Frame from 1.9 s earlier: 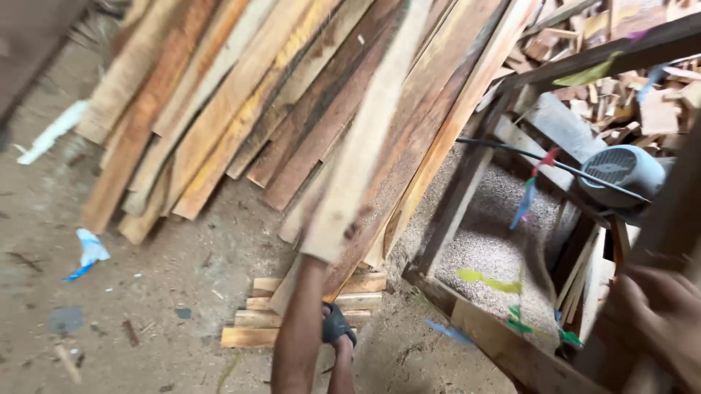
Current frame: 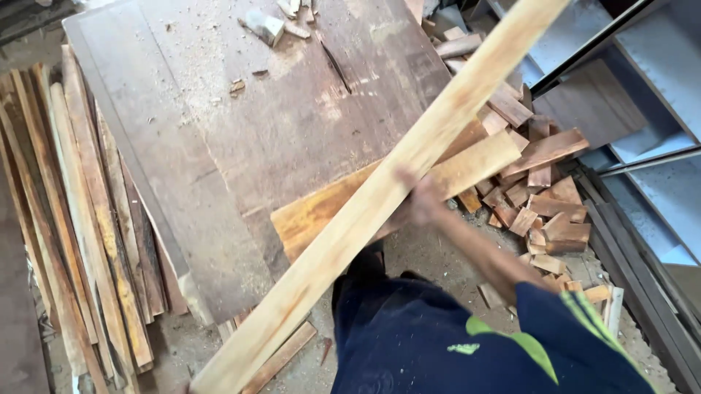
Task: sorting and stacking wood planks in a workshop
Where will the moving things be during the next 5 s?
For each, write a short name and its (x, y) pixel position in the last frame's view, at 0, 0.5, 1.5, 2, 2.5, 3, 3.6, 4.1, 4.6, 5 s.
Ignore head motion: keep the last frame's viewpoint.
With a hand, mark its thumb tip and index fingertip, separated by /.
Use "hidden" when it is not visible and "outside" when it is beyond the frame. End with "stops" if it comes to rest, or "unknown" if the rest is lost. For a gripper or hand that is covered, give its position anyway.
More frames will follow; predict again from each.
long pale wood plank: (383, 192) (484, 86) (460, 63) (446, 68) (455, 55) (466, 64) (365, 121) (397, 98) (402, 101) (425, 92)
orange plank with dark mottling: (466, 170) (466, 170) (466, 170) (466, 170) (466, 170) (466, 170) (333, 190) (258, 147) (253, 144) (286, 124)
left hand: (243, 367)/(213, 346) (359, 190)/(322, 170) (409, 98)/(371, 74) (410, 101)/(367, 77) (401, 95)/(361, 72) (383, 125)/(350, 103) (223, 190)/(189, 181) (197, 188)/(192, 196) (190, 193)/(186, 198) (294, 153)/(280, 150)
right hand: (394, 175)/(394, 180) (504, 74)/(493, 75) (530, 31)/(510, 37) (526, 23)/(503, 28) (511, 27)/(493, 31) (503, 45)/(487, 51) (439, 188)/(418, 156) (367, 146)/(351, 113) (356, 145)/(338, 115) (371, 147)/(355, 107)

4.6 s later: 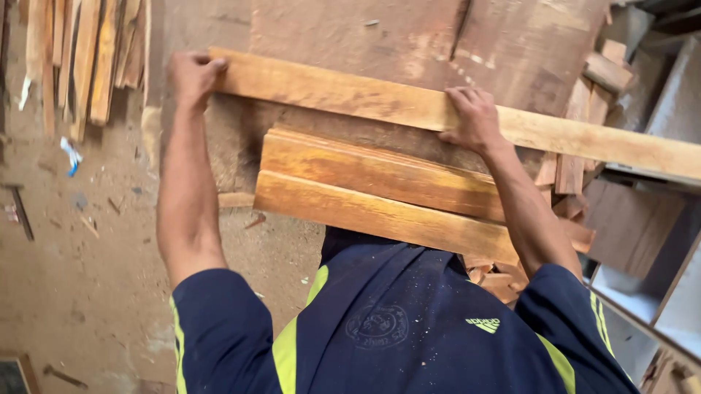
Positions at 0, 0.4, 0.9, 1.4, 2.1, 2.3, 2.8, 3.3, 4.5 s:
long pale wood plank: (537, 131) (571, 137) (581, 128) (575, 133) (575, 129) (574, 126) (576, 124) (624, 137) (583, 125)
orange plank with dark mottling: (334, 91) (364, 103) (401, 95) (395, 91) (418, 89) (416, 82) (420, 83) (352, 153) (460, 171)
left hand: (224, 61)/(217, 62) (372, 100)/(357, 88) (465, 126)/(447, 87) (448, 122)/(445, 84) (464, 121)/(466, 80) (463, 119)/(461, 77) (467, 117)/(466, 69) (383, 160)/(402, 121) (289, 29)/(288, 26)
right hand: (442, 133)/(451, 86) (456, 147)/(478, 92) (546, 149)/(585, 114) (547, 150)/(581, 118) (552, 149)/(586, 105) (549, 145)/(582, 111) (547, 143)/(579, 110) (536, 145)/(565, 111) (499, 226)/(510, 158)

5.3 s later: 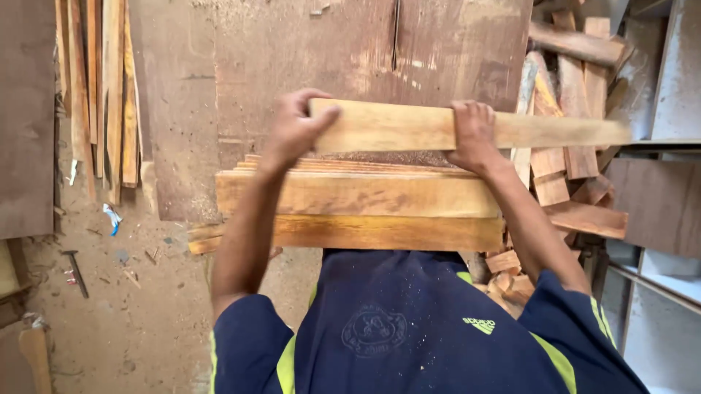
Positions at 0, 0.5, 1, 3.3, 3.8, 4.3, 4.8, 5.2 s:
long pale wood plank: (449, 128) (403, 124) (479, 139) (490, 93) (609, 96) (562, 126) (507, 132) (391, 136)
orange plank with dark mottling: (361, 195) (327, 197) (293, 139) (317, 90) (328, 78) (307, 178) (399, 244) (360, 232)
short plain pale plank: hidden hidden hidden hidden (321, 66) (278, 168) (333, 231) (333, 231)
left hand: (334, 108)/(333, 103) (189, 129)/(186, 129) (205, 130)/(201, 129) (393, 107)/(382, 70) (399, 94)/(385, 50) (372, 202)/(390, 151) (430, 164)/(394, 138) (261, 140)/(258, 130)
right hand: (438, 151)/(449, 102) (447, 208)/(437, 157) (400, 162)/(390, 117) unknown

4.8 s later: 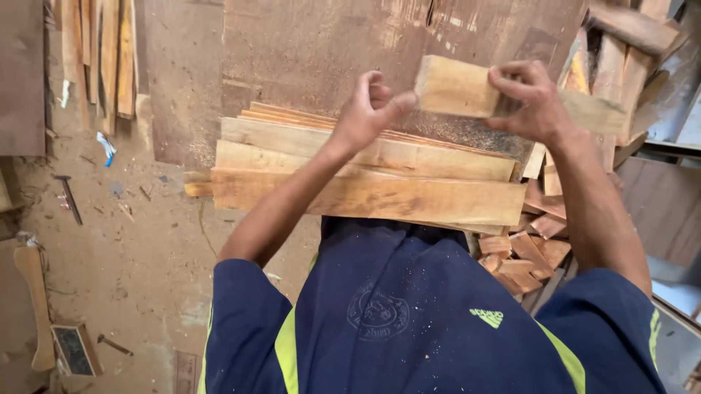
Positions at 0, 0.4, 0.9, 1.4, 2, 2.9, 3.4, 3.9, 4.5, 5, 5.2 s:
long pale wood plank: (509, 96) (370, 68) (315, 71) (368, 106) (469, 89) (526, 106) (531, 104) (529, 94) (443, 108) (354, 124) (339, 115)
orange plank with dark mottling: (367, 197) (326, 178) (295, 102) (281, 77) (312, 78) (327, 71) (342, 70) (346, 64) (326, 56) (363, 140) (354, 134)
small wood block with bark edge: hidden hidden hidden hidden hidden hidden hidden hidden (534, 33) (483, 89) (460, 91)
left hand: (415, 109)/(382, 77) (233, 57)/(232, 46) (191, 45)/(201, 55) (200, 57)/(191, 58) (187, 51)/(165, 48) (385, 98)/(374, 50) (381, 89)/(378, 40) (384, 85)/(380, 34) (359, 62)/(345, 5) (383, 124)/(371, 107) (375, 106)/(369, 105)
right hand: (483, 125)/(481, 83) (427, 203)/(425, 133) (413, 147)/(421, 95) (390, 119)/(392, 72) (472, 123)/(483, 85) (466, 116)/(481, 74) (469, 109)/(483, 80) unknown

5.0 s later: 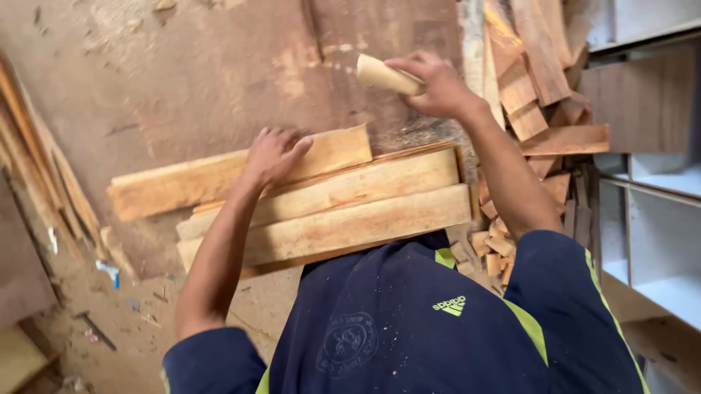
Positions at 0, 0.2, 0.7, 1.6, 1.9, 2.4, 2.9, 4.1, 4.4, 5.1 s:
orange plank with dark mottling: (239, 173) (231, 170) (221, 168) stops
small wood block with bark edge: (389, 76) (374, 85) (329, 85) (333, 85) (331, 75) (324, 69) (283, 126) (238, 156) (241, 161) (401, 158)
tiny wood offcut: hidden hidden hidden hidden hidden hidden (403, 116) outside outside hidden
left hand: (307, 143)/(296, 130) (296, 129)/(296, 129) (313, 110)/(297, 93) (314, 110)/(300, 99) (308, 98)/(297, 91) (303, 89)/(297, 83) (273, 142)/(263, 139) (256, 173)/(244, 186) (255, 176)/(242, 188) (401, 181)/(388, 167)
right hand: (395, 104)/(386, 60) (394, 106)/(390, 57) (365, 106)/(362, 76) (368, 105)/(362, 73) (367, 93)/(362, 61) (363, 85)/(357, 53) (410, 106)/(408, 81) outside outside (422, 154)/(415, 123)

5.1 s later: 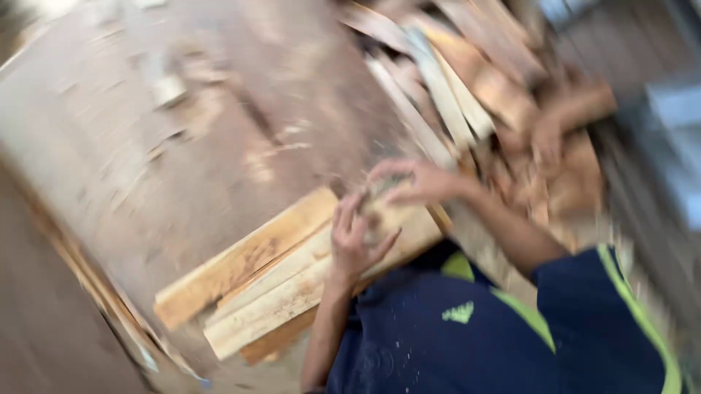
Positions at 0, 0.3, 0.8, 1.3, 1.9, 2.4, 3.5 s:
long pale wood plank: hidden hidden hidden hidden (251, 247) (309, 259) hidden
orange plank with dark mottling: (246, 257) (246, 257) (257, 258) (299, 213) (336, 219) (381, 244) (341, 159)
small wood block with bark edge: (372, 210) (507, 197) hidden hidden hidden hidden hidden
left hand: (381, 230)/(363, 222) (306, 272)/(293, 274) (207, 327)/(192, 334) (200, 266)/(185, 275) (201, 284)/(187, 296) (245, 311)/(235, 311) (231, 321)/(233, 310)
right hand: (389, 200)/(373, 175) (517, 191)/(514, 191) (511, 176)/(509, 178) (376, 154)/(392, 146) (396, 178)/(413, 156) (444, 191)/(455, 172) (408, 202)/(411, 183)

